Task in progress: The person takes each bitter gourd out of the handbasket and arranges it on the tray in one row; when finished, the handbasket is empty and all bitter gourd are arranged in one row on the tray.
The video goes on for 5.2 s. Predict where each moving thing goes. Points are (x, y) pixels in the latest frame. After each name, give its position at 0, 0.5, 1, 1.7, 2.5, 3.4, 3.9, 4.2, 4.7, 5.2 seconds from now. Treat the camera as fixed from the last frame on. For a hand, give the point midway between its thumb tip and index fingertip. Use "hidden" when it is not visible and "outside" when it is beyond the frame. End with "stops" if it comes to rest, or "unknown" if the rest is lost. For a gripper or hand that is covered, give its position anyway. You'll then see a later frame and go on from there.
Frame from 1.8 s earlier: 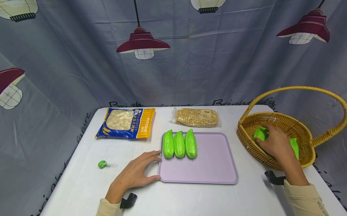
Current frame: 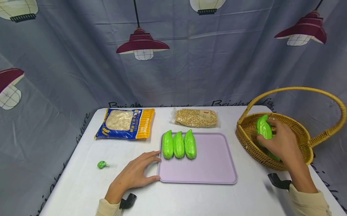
green bitter gourd: (264, 129) (263, 131) (256, 131) (240, 134) (220, 139) (204, 145) stops
right hand: (268, 128) (266, 129) (259, 130) (243, 132) (223, 137) (207, 143) (204, 142) (204, 141) (205, 140) (219, 138)

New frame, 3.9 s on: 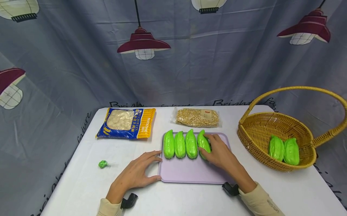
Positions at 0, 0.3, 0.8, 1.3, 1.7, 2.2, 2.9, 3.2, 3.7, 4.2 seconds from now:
right hand: (206, 142) (205, 141) (207, 140) (220, 137) (235, 135) (254, 136) (276, 140) (281, 141) (281, 142) (277, 143)

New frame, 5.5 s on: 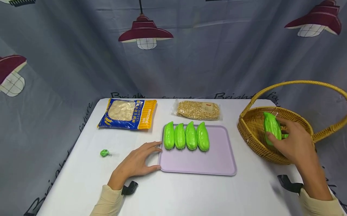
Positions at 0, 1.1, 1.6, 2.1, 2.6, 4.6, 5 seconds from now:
green bitter gourd: (272, 128) (233, 136) (222, 138) (217, 138) stops
right hand: (277, 127) (237, 134) (226, 135) (220, 135) (217, 133) (270, 131) (285, 132)

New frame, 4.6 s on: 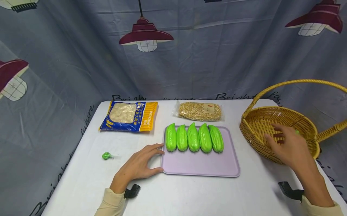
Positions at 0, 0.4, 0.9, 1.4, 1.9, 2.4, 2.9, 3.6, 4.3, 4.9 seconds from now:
green bitter gourd: (294, 144) (294, 144) (294, 144) (292, 143) (291, 144) (288, 141) (287, 138) (281, 133) (264, 132) hidden
right hand: (273, 131) (288, 132) (297, 134) (296, 135) (295, 137) (293, 139) (293, 134) (284, 127) (266, 128) unknown

